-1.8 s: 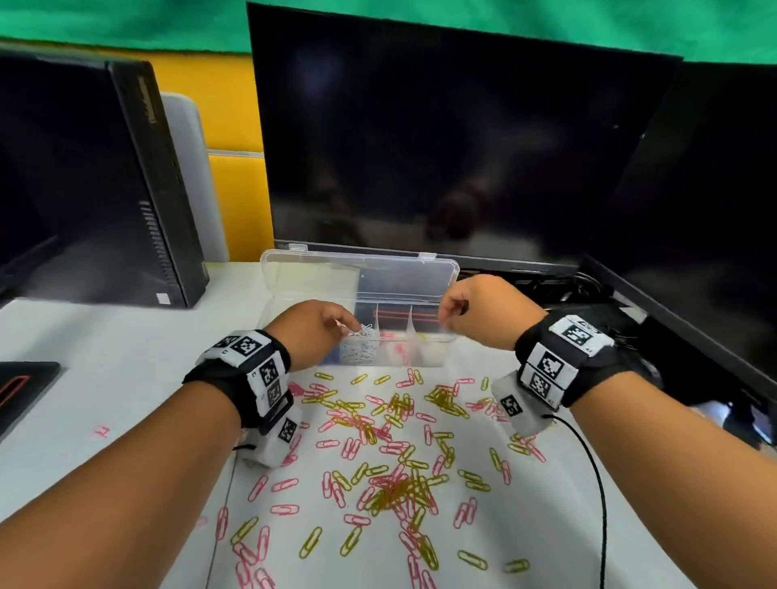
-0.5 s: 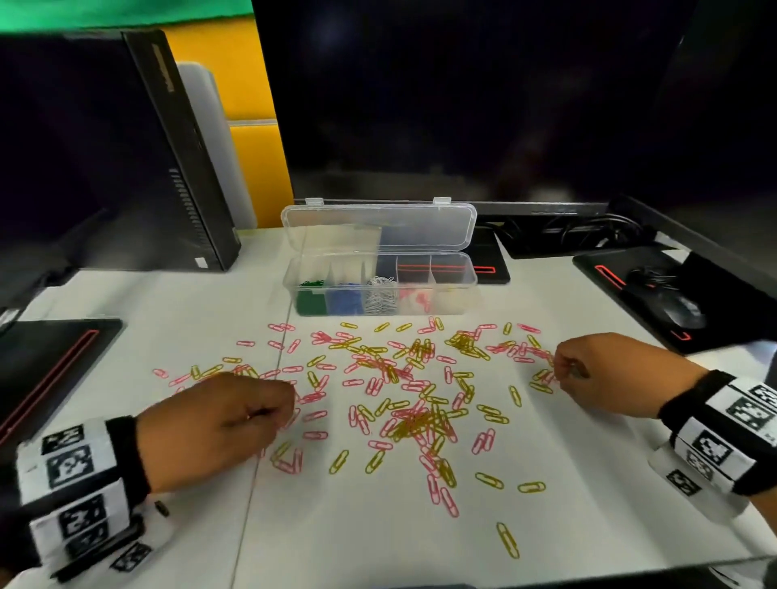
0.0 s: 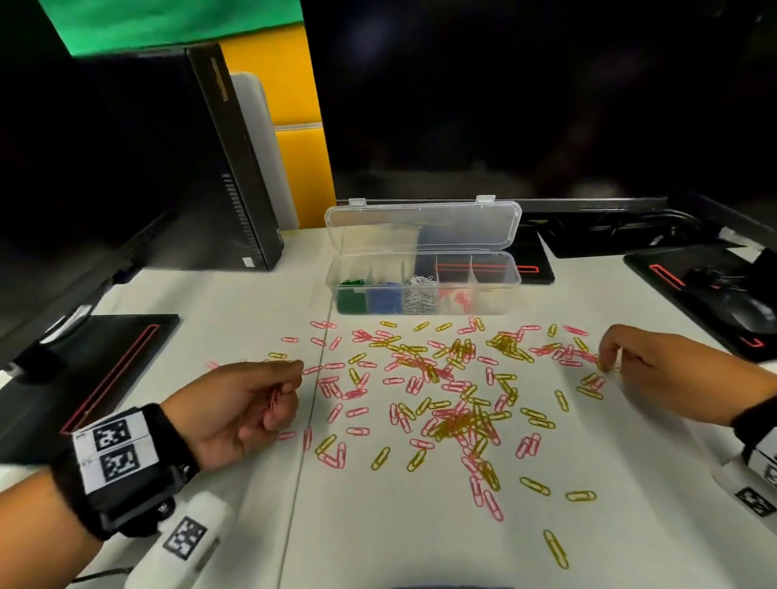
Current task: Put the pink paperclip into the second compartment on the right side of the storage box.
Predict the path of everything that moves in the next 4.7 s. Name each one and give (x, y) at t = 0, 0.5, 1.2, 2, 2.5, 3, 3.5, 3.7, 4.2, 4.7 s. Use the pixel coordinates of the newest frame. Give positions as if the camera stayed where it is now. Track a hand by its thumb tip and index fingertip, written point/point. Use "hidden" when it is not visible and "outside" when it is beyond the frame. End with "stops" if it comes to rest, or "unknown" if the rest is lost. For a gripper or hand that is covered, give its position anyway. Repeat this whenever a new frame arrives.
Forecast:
small bunch of pink paperclips: hidden hidden hidden hidden hidden hidden (594, 311) (553, 281) (456, 293) hidden
small bunch of pink paperclips: (274, 397) hidden hidden hidden hidden hidden (245, 364) hidden hidden hidden
left hand: (307, 371)/(288, 390) (354, 451)/(377, 429) (318, 393)/(330, 396) (299, 368)/(282, 387) (298, 430)/(296, 415) (256, 365)/(237, 365) (261, 380)/(258, 377) (286, 405)/(282, 410) (292, 409)/(283, 416) (413, 244)/(401, 272)
right hand: (626, 364)/(607, 373) (598, 390)/(594, 390) (621, 360)/(641, 372) (613, 361)/(614, 373) (644, 332)/(624, 330) (573, 352)/(571, 353) (579, 290)/(578, 288) (551, 268)/(532, 268) (452, 249)/(442, 244) (584, 337)/(569, 344)

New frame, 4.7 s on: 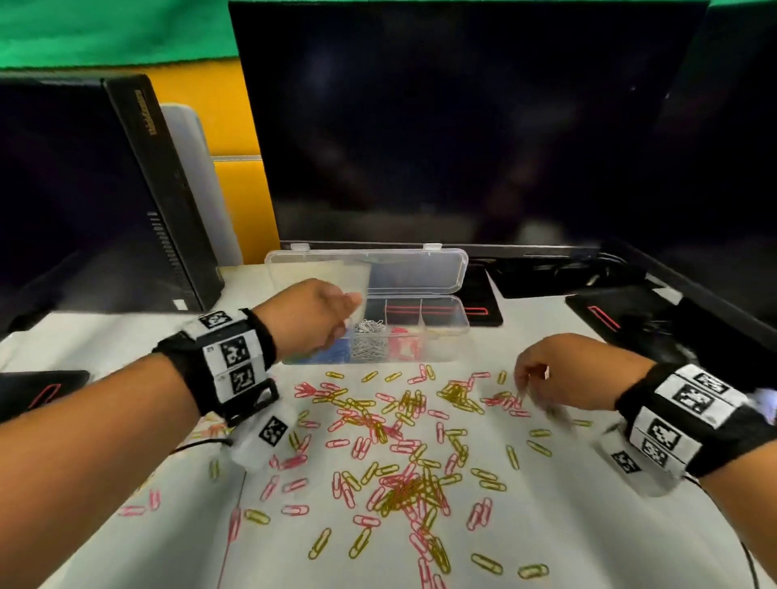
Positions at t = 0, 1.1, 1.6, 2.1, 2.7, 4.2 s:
left hand: (359, 294)/(346, 324) (159, 471)/(167, 475) (147, 516)/(155, 502) (98, 470)/(120, 483) (116, 413)/(100, 446) (139, 462)/(121, 475)
right hand: (532, 387)/(518, 395) (520, 406)/(512, 404) (543, 365)/(531, 367) (527, 387)/(517, 386) (535, 372)/(536, 380) (518, 422)/(518, 422)

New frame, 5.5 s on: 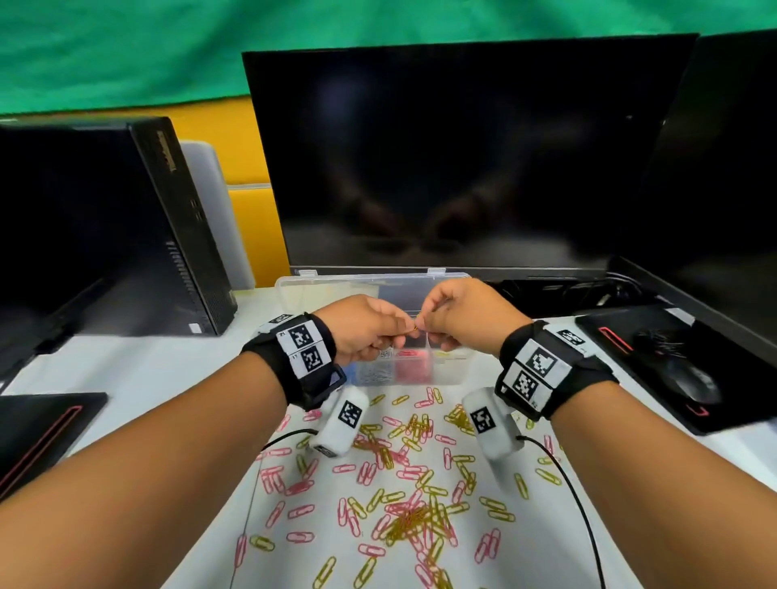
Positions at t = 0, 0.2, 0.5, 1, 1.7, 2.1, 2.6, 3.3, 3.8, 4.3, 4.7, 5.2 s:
left hand: (410, 324)/(414, 337) (409, 322)/(416, 331) (416, 308)/(417, 312) (257, 429)/(272, 433) (174, 456)/(165, 448) (165, 460)/(159, 470) (100, 432)/(126, 440) (126, 490)/(114, 506) (131, 439)/(148, 447) (136, 457)/(117, 478) (166, 436)/(176, 449) (180, 463)/(178, 467)
right hand: (423, 321)/(427, 319) (444, 314)/(442, 306) (529, 365)/(513, 376) (557, 436)/(553, 443) (517, 412)/(510, 418) (488, 432)/(490, 427) (509, 407)/(505, 410) (512, 385)/(496, 383) (492, 400)/(501, 406) (474, 414)/(466, 409) (482, 408)/(489, 416) (423, 334)/(426, 338)

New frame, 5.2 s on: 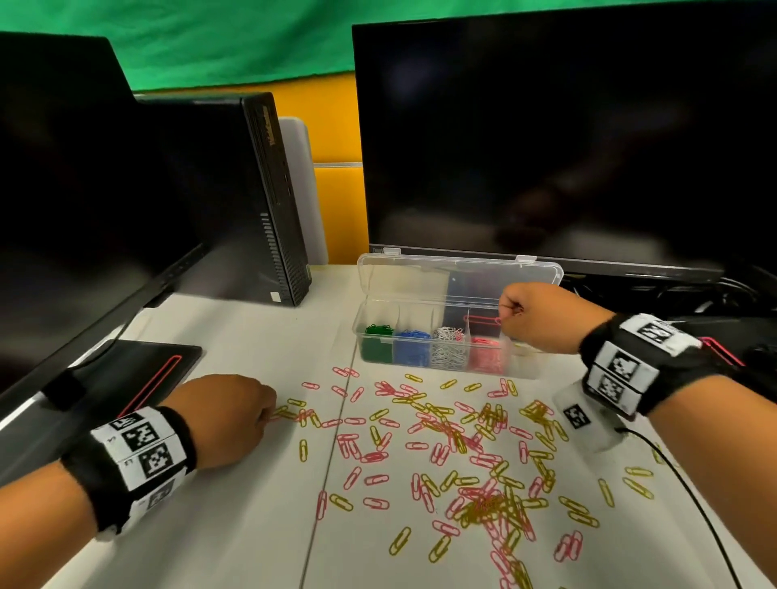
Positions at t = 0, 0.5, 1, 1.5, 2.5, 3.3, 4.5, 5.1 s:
bunch of pink paperclips: hidden hidden (342, 344) (402, 326) (492, 353) hidden hidden hidden
left hand: (267, 417)/(264, 421) (329, 336)/(312, 360) (354, 327)/(363, 332) (411, 307)/(428, 311) (473, 318)/(507, 316) (505, 385)/(528, 370) (476, 374)/(473, 381) (473, 405)/(488, 394)
right hand: (505, 322)/(508, 327) (459, 324)/(463, 330) (459, 318)/(460, 324) (492, 299)/(488, 311) (644, 402)/(640, 410) (544, 408)/(539, 401) (523, 420)/(533, 417) (525, 396)/(493, 389)

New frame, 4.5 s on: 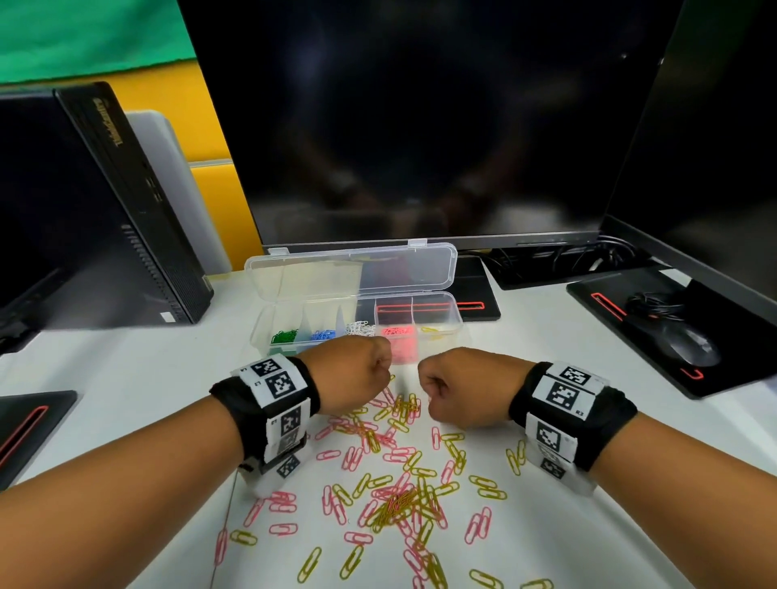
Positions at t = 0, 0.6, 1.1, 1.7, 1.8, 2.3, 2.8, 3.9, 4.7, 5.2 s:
left hand: (383, 368)/(379, 376) (384, 401)/(401, 385) (373, 364)/(356, 381) (384, 346)/(381, 360) (383, 346)/(373, 360) (397, 397)/(409, 394) (381, 312)/(361, 333) (328, 337)/(346, 336) (294, 395)/(292, 402) (204, 379)/(227, 373)
right hand: (432, 407)/(440, 403) (432, 382)/(403, 380) (432, 387)/(396, 380) (432, 392)/(403, 402) (429, 394)/(405, 402) (425, 405)/(421, 407) (414, 331)/(416, 336) (419, 304)/(384, 290) (393, 377)/(401, 380) (427, 388)/(418, 400)

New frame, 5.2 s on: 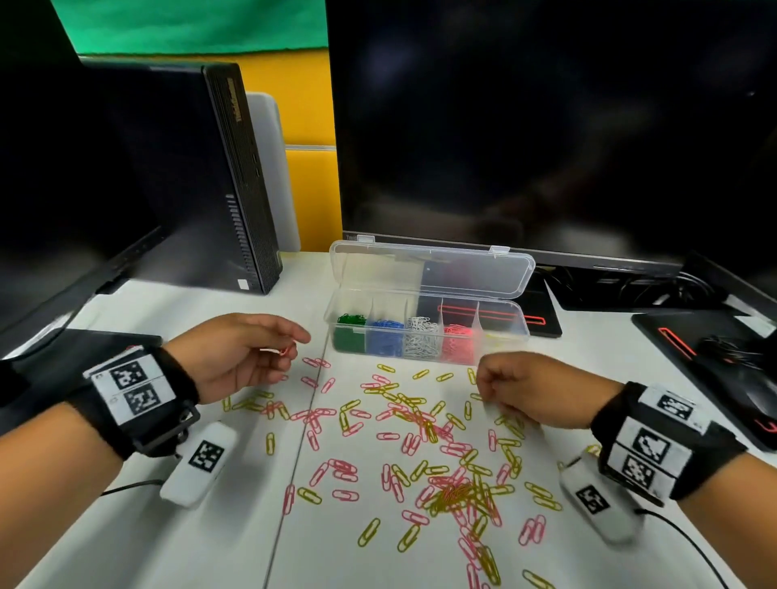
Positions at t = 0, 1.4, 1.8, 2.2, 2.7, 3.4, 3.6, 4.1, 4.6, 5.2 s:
pink paperclip: (539, 528) (539, 528) (539, 528) (539, 528) (539, 528) (539, 528) (539, 528) (545, 546) (549, 546) (550, 559)
pair of pink paperclips: (527, 531) (527, 531) (527, 531) (527, 531) (490, 431) (451, 326) hidden hidden hidden hidden
left hand: (287, 345)/(307, 343) (281, 437)/(269, 461) (303, 450)/(267, 462) (298, 506)/(312, 494) (275, 452)/(286, 453) (335, 481)/(306, 466) (331, 470)/(315, 477) (398, 366)/(388, 372) (468, 315)/(481, 294) (375, 459)/(394, 447)
right hand: (493, 389)/(484, 399) (493, 468)/(495, 473) (544, 447)/(539, 441) (531, 514)/(524, 518) (529, 521)/(537, 527) (452, 318)/(440, 310) (508, 451)/(509, 459) (537, 537)/(553, 544) (551, 536)/(553, 532) (551, 551)/(562, 553)

